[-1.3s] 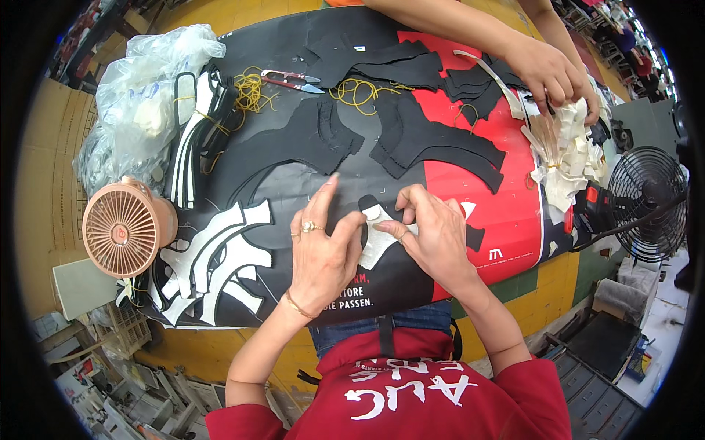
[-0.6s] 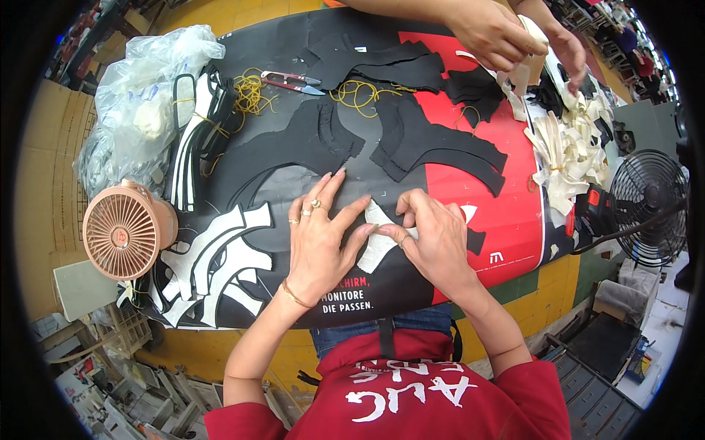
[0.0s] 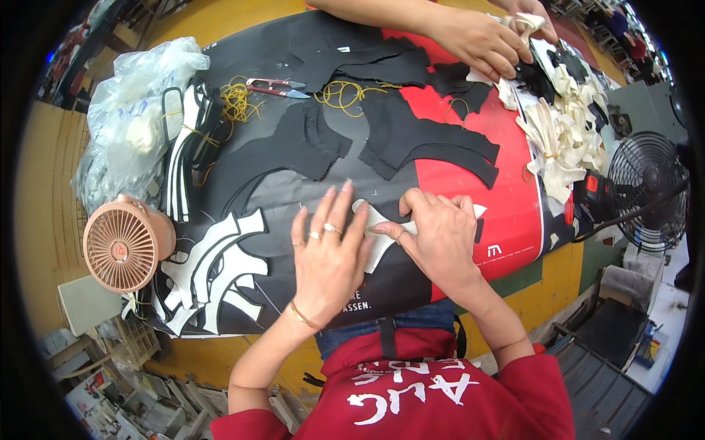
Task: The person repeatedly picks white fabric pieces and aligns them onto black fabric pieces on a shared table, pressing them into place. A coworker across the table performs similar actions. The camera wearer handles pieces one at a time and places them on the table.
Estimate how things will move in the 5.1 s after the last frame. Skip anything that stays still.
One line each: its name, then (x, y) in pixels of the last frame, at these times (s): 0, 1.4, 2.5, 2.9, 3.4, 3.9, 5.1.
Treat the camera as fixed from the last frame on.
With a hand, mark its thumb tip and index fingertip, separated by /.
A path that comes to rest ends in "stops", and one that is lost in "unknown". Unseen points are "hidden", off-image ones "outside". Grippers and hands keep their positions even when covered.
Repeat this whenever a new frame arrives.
white Y-shaped fabric piece: (380, 233) (376, 231) (385, 252) (386, 254) (417, 266) (223, 249) hidden
black Y-shaped fabric piece: (479, 230) hidden (466, 224) (451, 246) (430, 273) (231, 253) hidden
black Y-shaped fabric piece: hidden hidden hidden hidden hidden (407, 133) (424, 227)
left hand: (362, 241)/(364, 209) (436, 288)/(422, 224) (456, 284)/(450, 225) (462, 284)/(458, 225) (408, 276)/(401, 259) (219, 282)/(197, 264) (401, 281)/(399, 237)
right hand: (381, 226)/(407, 213) (441, 228)/(463, 225) (469, 229)/(493, 211) (482, 228)/(499, 217) (495, 226)/(500, 217) (442, 176)/(451, 159) (508, 146)/(516, 145)

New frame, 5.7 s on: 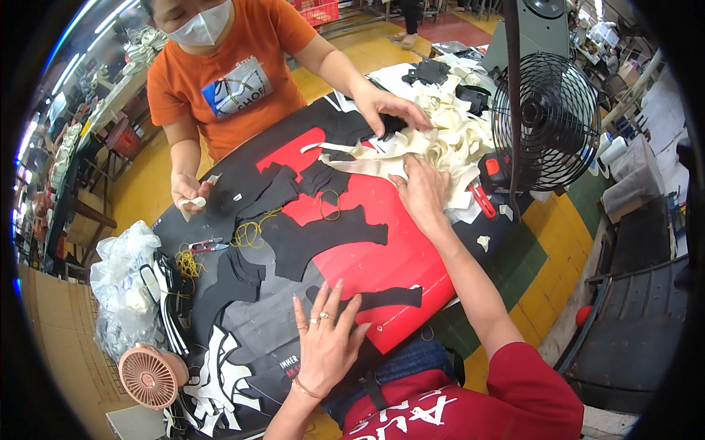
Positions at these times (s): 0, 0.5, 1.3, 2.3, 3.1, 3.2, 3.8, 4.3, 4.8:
black Y-shaped fabric piece: (369, 299) (323, 315) (323, 315) (323, 315) (323, 315) (323, 315) (323, 315) (370, 230) (374, 237)
white Y-shaped fabric piece: (386, 166) (397, 234) (385, 288) (343, 348) (338, 370) (337, 361) (312, 354) (274, 366) (279, 370)
left hand: (365, 328)/(357, 299) (395, 290)/(386, 264) (376, 302)/(375, 297) (333, 343)/(335, 342) (305, 359)/(311, 353) (307, 358)/(308, 344) (298, 352)/(303, 350) (259, 365)/(263, 364) (268, 370)/(267, 369)
right hand: (393, 178)/(407, 157) (413, 254)/(414, 232) (398, 279)/(414, 256) (352, 345)/(347, 331) (335, 387)/(313, 346) (333, 378)/(314, 343) (333, 371)/(320, 323) (385, 242)/(384, 222) (246, 288)/(245, 263)

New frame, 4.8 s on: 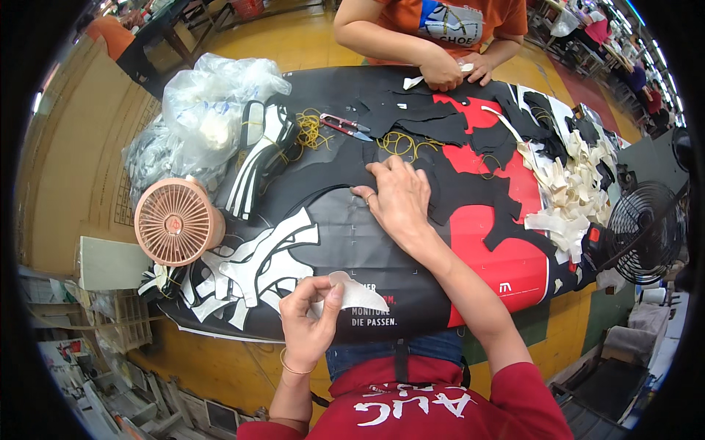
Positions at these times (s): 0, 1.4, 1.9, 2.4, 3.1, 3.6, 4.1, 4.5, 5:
white Y-shaped fabric piece: (355, 293) (439, 301) (443, 279) (443, 278) (444, 278) (446, 281) (439, 269) (428, 279) (425, 278)
black Y-shaped fabric piece: (352, 165) (449, 266) (449, 266) (448, 263) (443, 291) (444, 289) (433, 284) (425, 285) (422, 285)
left hand: (339, 286)/(334, 283) (429, 294)/(424, 294) (428, 280)/(424, 271) (427, 280)/(426, 275) (418, 287)/(437, 270) (420, 285)/(439, 270) (418, 288)/(424, 265) (372, 286)/(367, 276) (378, 288)/(371, 277)
right hand: (356, 190)/(371, 168) (463, 291)/(479, 274) (452, 281)/(457, 275) (452, 280)/(455, 266) (451, 281)/(454, 265) (459, 298)/(467, 285) (413, 309)/(437, 265) unknown

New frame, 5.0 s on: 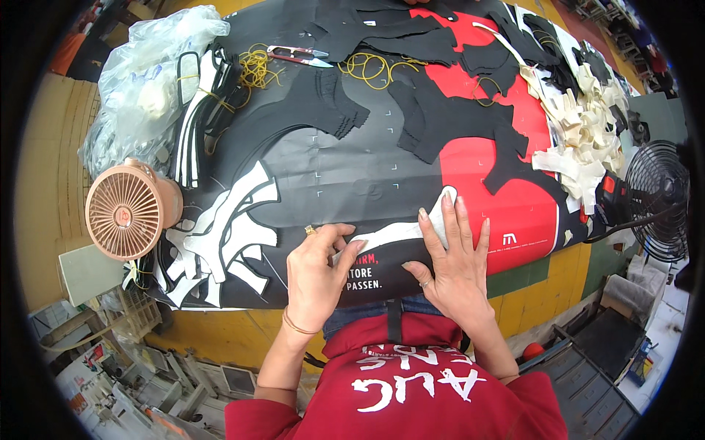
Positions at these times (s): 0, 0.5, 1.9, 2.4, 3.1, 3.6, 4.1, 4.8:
white Y-shaped fabric piece: (413, 229) (429, 227) (423, 257) (256, 191) (267, 193) stops
black Y-shaped fabric piece: (408, 242) (422, 220) (419, 274) (260, 209) hidden hidden hidden hidden
black Y-shaped fabric piece: hidden hidden hidden (305, 99) (375, 143) (447, 194) (537, 216) (537, 216)
white Y-shaped fabric piece: (573, 167) (573, 167) (573, 167) (573, 167) (573, 167) (573, 167) (537, 157) (561, 167)
left hand: (358, 244)/(348, 231) (338, 260)/(326, 235) (377, 267)/(375, 252) (225, 225)/(213, 209) (281, 211)/(264, 183) (386, 242)/(378, 195) (467, 215)/(479, 184) (523, 155)/(514, 153)
right hand: (403, 264)/(421, 212) (357, 284)/(359, 234) (422, 195)/(422, 179) (324, 126)/(335, 107) (359, 162)/(362, 152) (564, 183)/(573, 176) (532, 165)/(539, 153) (538, 192)/(544, 190)

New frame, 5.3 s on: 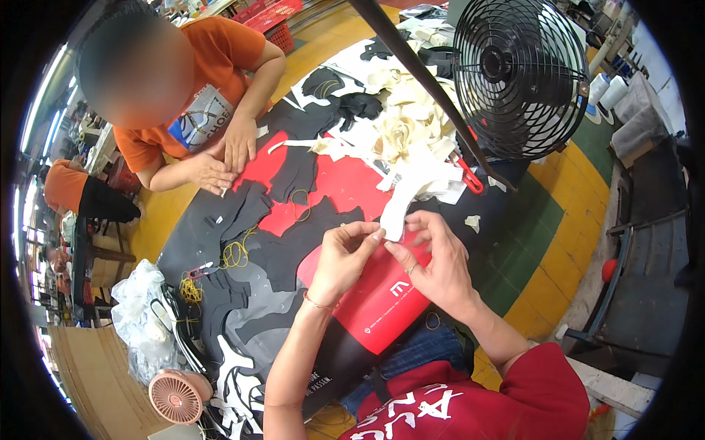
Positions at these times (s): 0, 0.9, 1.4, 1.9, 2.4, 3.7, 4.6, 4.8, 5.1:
white Y-shaped fabric piece: (403, 198) (397, 205) (400, 206) (397, 207) (394, 214) (393, 207) (396, 224) (402, 247) (458, 291)
white Y-shaped fabric piece: hidden hidden hidden hidden hidden hidden (376, 198) (366, 198) (313, 163)
left hand: (381, 236)/(384, 232) (392, 243)/(380, 232) (400, 242)/(384, 233) (398, 242)/(380, 242) (385, 243)/(369, 240) (390, 200)/(389, 194) (363, 176)/(368, 183) (343, 166)/(347, 170) (285, 151)/(294, 155)
right hand: (397, 244)/(412, 219) (407, 249)/(409, 234) (413, 251)/(413, 231) (412, 247)/(412, 236) (411, 249)/(416, 226) (416, 198)/(426, 183) (420, 240)/(420, 235) (425, 262)/(429, 262) (493, 311)/(506, 297)

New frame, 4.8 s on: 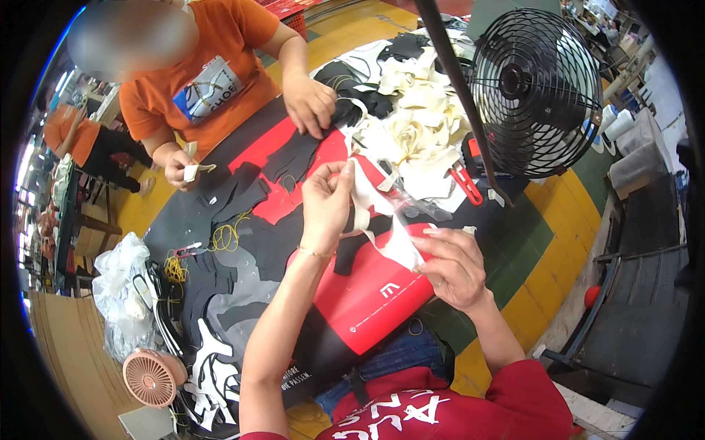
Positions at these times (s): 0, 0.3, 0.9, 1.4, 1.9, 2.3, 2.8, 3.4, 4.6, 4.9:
white Y-shaped fabric piece: (401, 249) (461, 294) (419, 302) (317, 320) (327, 328) (323, 322) (327, 322) (322, 332) (310, 322) (312, 322)
white Y-shaped fabric piece: (366, 196) (316, 155) (347, 161) stops
left hand: (347, 161)/(350, 166) (290, 139)/(298, 144) (408, 273)/(396, 241) (300, 316)/(312, 314) (324, 339)/(309, 328) (330, 342)/(321, 322) (330, 348)/(325, 323) (312, 332)/(322, 333) (322, 343)/(315, 330) (315, 344)/(311, 333)
right hand: (419, 267)/(424, 266) (485, 321)/(499, 309) (426, 268)/(430, 244) (347, 333)/(338, 286) (340, 344)/(336, 294) (328, 341)/(312, 296) (331, 334)/(302, 310) (329, 343)/(303, 327) (332, 337)/(309, 317) (334, 338)/(311, 316)

